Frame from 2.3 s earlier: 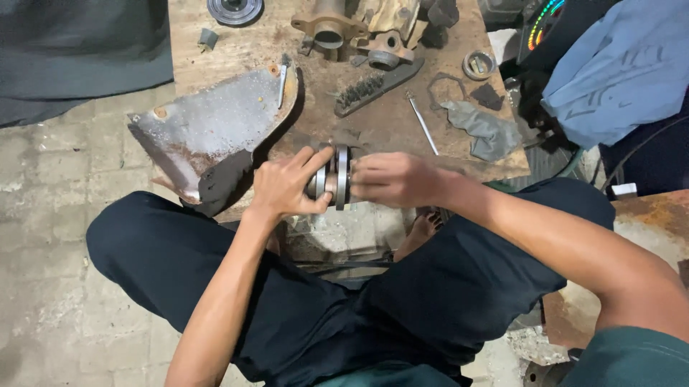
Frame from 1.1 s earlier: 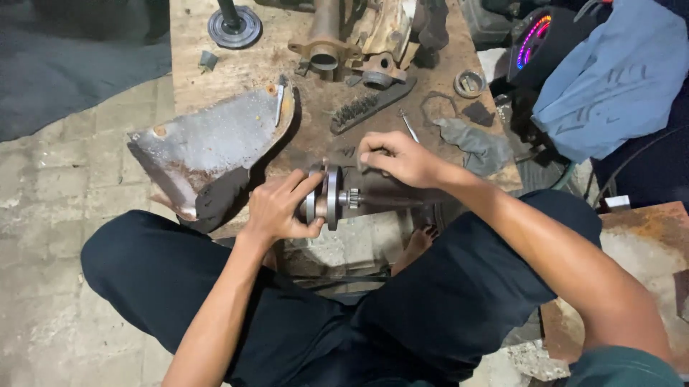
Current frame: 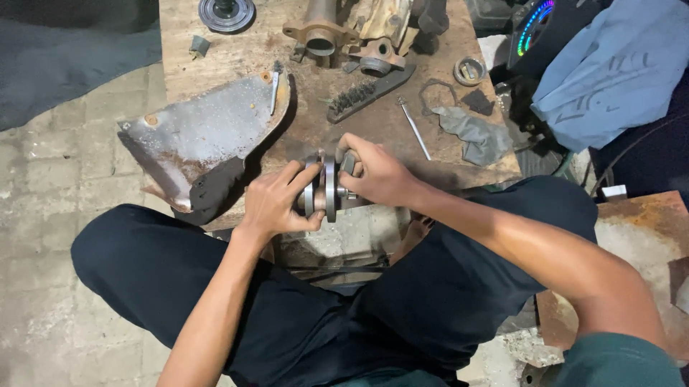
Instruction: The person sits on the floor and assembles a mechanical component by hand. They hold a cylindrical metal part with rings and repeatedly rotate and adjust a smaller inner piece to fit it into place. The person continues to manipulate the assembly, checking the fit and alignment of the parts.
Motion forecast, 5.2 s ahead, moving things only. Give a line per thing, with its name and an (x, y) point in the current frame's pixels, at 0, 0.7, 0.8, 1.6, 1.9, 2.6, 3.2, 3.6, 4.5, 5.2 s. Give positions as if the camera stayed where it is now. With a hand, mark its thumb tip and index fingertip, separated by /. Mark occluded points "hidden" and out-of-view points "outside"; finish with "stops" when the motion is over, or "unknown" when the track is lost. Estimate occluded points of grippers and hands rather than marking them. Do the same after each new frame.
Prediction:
steel crankshaft with round webs: (326, 191) (327, 190) (327, 189) (327, 184) (326, 174) (329, 171) (325, 173) (324, 172) (328, 177) (330, 177)
small folded piece of gray sandpaper: (348, 164) (350, 173) (350, 172) (373, 161) (377, 146) (380, 133) (369, 163) (349, 166) hidden hidden
left hand: (325, 215)/(319, 167) (325, 217)/(319, 168) (325, 216)/(319, 167) (325, 222)/(308, 156) (333, 212)/(306, 146) (330, 205)/(320, 142) (322, 211)/(317, 141) (320, 212)/(315, 139) (324, 208)/(323, 143) (323, 209)/(322, 142)
right hand: (344, 178)/(337, 154) (343, 193)/(335, 158) (344, 189)/(336, 157) (372, 164)/(351, 143) (373, 146)/(361, 136) (376, 143)/(378, 114) (351, 168)/(352, 154) (354, 178)/(350, 172) (346, 193)/(348, 190) (352, 201)/(349, 198)

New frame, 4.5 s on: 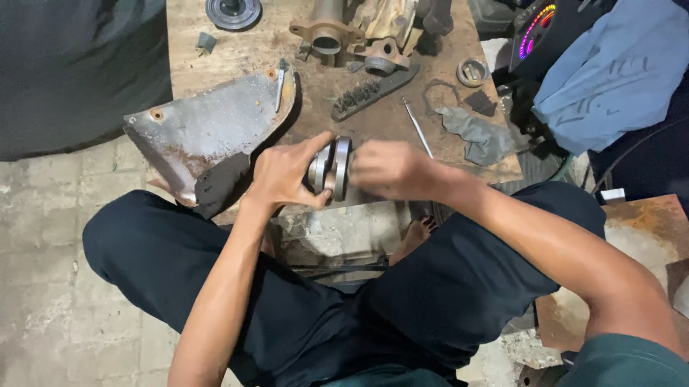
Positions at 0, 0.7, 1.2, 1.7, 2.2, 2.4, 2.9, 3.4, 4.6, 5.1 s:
right hand: (354, 183)/(356, 180) (360, 192)/(356, 189) (362, 186)/(355, 185) (356, 167)/(357, 165) (358, 189)/(356, 193) (360, 190)/(359, 189) (354, 168)/(358, 169) (363, 154)/(360, 151) (351, 206)/(353, 200) (356, 190)/(356, 186)

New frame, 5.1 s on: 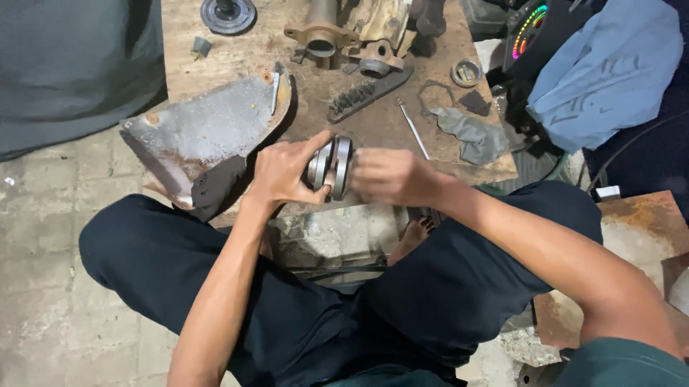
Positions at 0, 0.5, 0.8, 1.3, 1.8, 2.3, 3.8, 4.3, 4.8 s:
small folded piece of gray sandpaper: hidden (356, 175) hidden hidden hidden hidden (359, 180) (366, 175) (375, 170)
right hand: (354, 187)/(355, 183) (354, 183)/(351, 172) (353, 180)/(352, 168) (356, 188)/(356, 183) (353, 169)/(351, 166) (358, 167)/(351, 164) (360, 191)/(360, 187) (357, 177)/(353, 171) (361, 168)/(355, 164)

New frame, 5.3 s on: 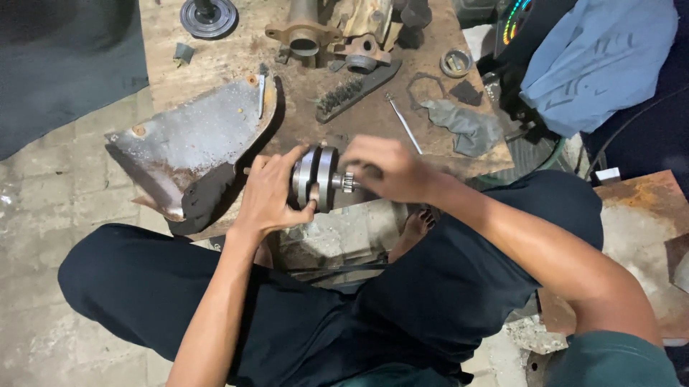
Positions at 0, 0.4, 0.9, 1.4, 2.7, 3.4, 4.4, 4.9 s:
small folded piece of gray sandpaper: (367, 172) (340, 174) hidden hidden hidden hidden (355, 152) (345, 183)
right hand: (348, 171)/(340, 165) (344, 181)/(343, 178) (344, 185)/(340, 183) (339, 207)/(336, 202) (339, 208)/(341, 199) (341, 194)/(341, 188) (359, 143)/(352, 142) (344, 192)/(346, 189)

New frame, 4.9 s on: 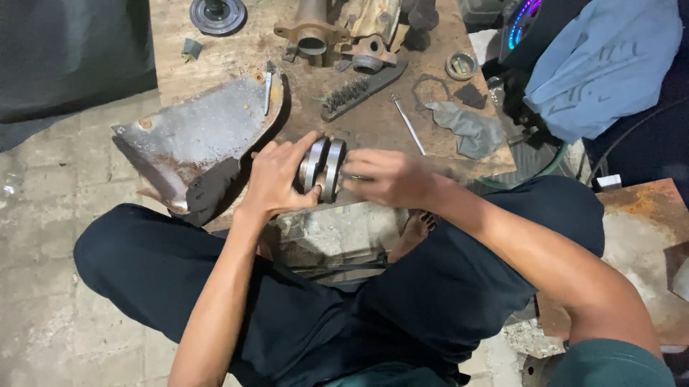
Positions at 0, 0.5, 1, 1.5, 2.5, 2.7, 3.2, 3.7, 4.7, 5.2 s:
small folded piece of gray sandpaper: (351, 176) (353, 171) (351, 165) (353, 168) hidden hidden (366, 191) (362, 190) hidden hidden

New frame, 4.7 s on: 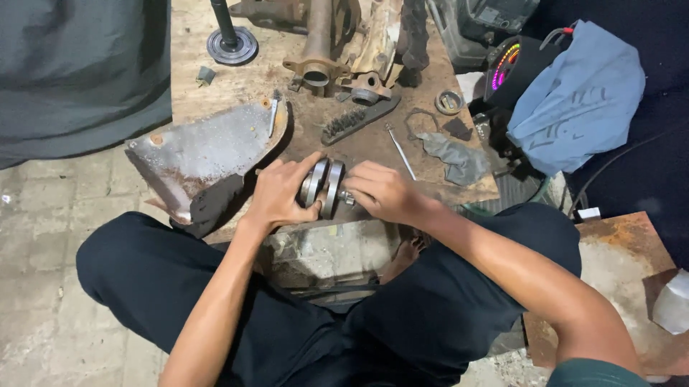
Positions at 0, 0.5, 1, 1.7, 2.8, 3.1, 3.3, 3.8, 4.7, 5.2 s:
small folded piece of gray sandpaper: hidden hidden (362, 164) (347, 181) (350, 187) (370, 146) hidden hidden hidden hidden
right hand: (347, 188)/(345, 188) (345, 201)/(342, 199) (369, 153)/(363, 155) (341, 205)/(342, 204) (342, 207)/(340, 205) (375, 139)/(372, 139) (358, 176)/(351, 170) (355, 199)/(349, 202) (343, 213)/(346, 210) (346, 191)/(347, 186)

